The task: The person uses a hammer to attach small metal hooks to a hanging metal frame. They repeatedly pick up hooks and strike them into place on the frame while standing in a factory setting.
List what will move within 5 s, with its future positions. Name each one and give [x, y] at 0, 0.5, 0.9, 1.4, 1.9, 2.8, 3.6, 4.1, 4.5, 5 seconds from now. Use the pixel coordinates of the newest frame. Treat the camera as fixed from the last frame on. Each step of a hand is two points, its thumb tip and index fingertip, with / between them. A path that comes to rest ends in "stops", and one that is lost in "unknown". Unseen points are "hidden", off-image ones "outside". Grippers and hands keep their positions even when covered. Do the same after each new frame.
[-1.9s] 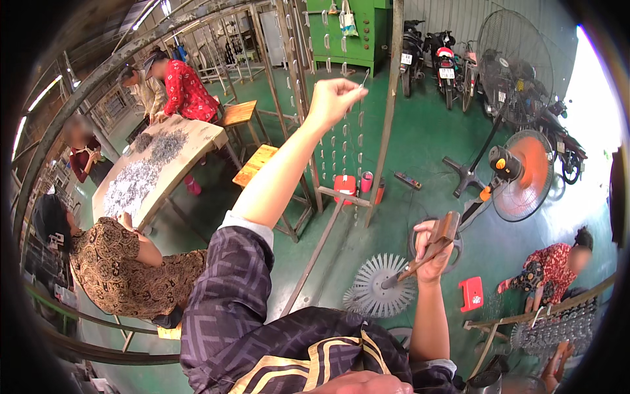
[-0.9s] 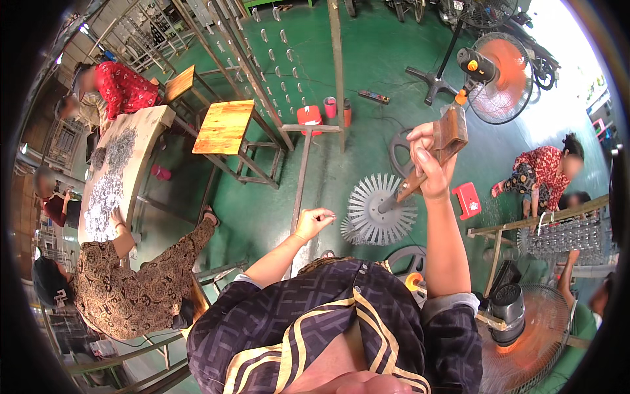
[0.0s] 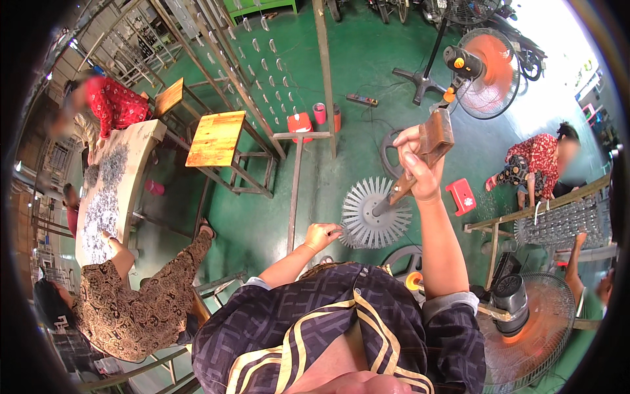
metal rack with hooked rod and spoked discs: [378, 211] [385, 217] [389, 218] [393, 218] [397, 222] [396, 209] [387, 207] [383, 204] [383, 207] [381, 212]
wire string of small metal hooks: [283, 75] [283, 75] [283, 75] [272, 40] [279, 46] [309, 103] [331, 228] [344, 237] [345, 238] hidden
left hand: [340, 233]/[339, 230] [250, 60]/[249, 55] outside outside outside [306, 70]/[304, 66] [330, 213]/[330, 209] [337, 230]/[338, 227] [339, 231]/[339, 227] [297, 133]/[298, 128]
right hand: [408, 156]/[401, 142] [409, 161]/[404, 147] [412, 158]/[411, 146] [409, 162]/[409, 151] [417, 170]/[417, 157] [424, 167]/[419, 153] [425, 169]/[417, 147] [421, 172]/[412, 149] stops

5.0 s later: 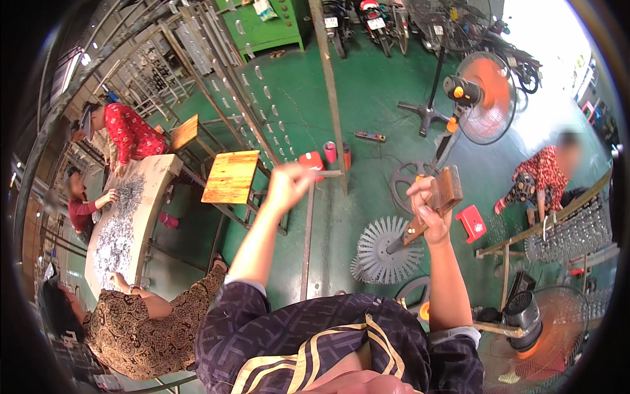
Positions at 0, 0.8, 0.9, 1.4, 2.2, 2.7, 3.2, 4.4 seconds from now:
wire string of small metal hooks: [271, 101] [268, 93] [267, 93] [268, 96] [291, 102] [331, 206] [353, 263] [365, 270]
left hand: [312, 177]/[312, 173] outside outside outside [268, 32]/[264, 32] [319, 182]/[319, 177] [341, 255]/[343, 251] [359, 265]/[358, 261]
right hand: [421, 210]/[414, 191] [424, 209]/[421, 199] [423, 208]/[421, 198] [422, 207]/[421, 195] [424, 211]/[421, 199] [425, 211]/[419, 199] [429, 214]/[421, 192] [442, 214]/[427, 192]

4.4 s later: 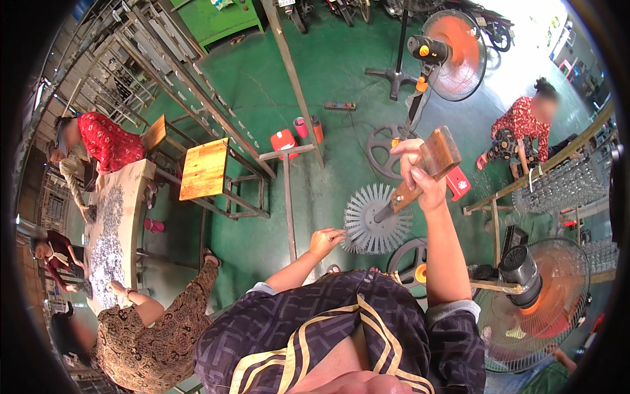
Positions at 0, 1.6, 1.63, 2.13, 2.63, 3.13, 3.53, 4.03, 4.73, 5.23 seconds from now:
metal rack with hooked rod and spoked discs: [380, 217] [384, 223] [384, 222] [388, 220] [388, 215] [386, 217] [389, 219] [395, 221] [399, 234] [390, 228]
wire string of small metal hooks: [229, 111] [223, 87] [224, 87] [260, 114] [317, 204] [344, 238] [345, 238] [348, 236] hidden hidden
left hand: [344, 237]/[342, 232] outside outside [216, 63]/[215, 63] [293, 180]/[292, 177] [332, 231]/[332, 227] [334, 231]/[334, 228] [337, 231]/[337, 227] [394, 224]/[396, 205] [400, 219]/[390, 224]
right hand: [417, 170]/[398, 150] [400, 179]/[390, 162] [400, 181]/[390, 163] [404, 176]/[389, 155] [412, 172]/[392, 148] [414, 176]/[393, 152] [416, 180]/[395, 156] [418, 188]/[397, 160] [402, 202]/[401, 186] [419, 287]/[425, 275]

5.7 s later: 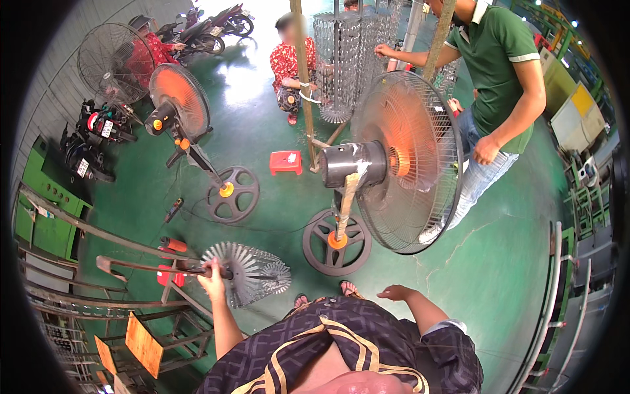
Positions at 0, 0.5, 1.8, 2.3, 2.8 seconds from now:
metal rack with hooked rod and spoked discs: [226, 273] [235, 294] [360, 333] [405, 334] [431, 323]
left hand: [214, 259]/[217, 269] [210, 277]/[215, 288] [333, 330]/[339, 340] [389, 326]/[391, 338] [420, 315]/[421, 326]
right hand: [377, 297]/[383, 294] [412, 294]/[416, 297] [608, 237]/[607, 239] unknown

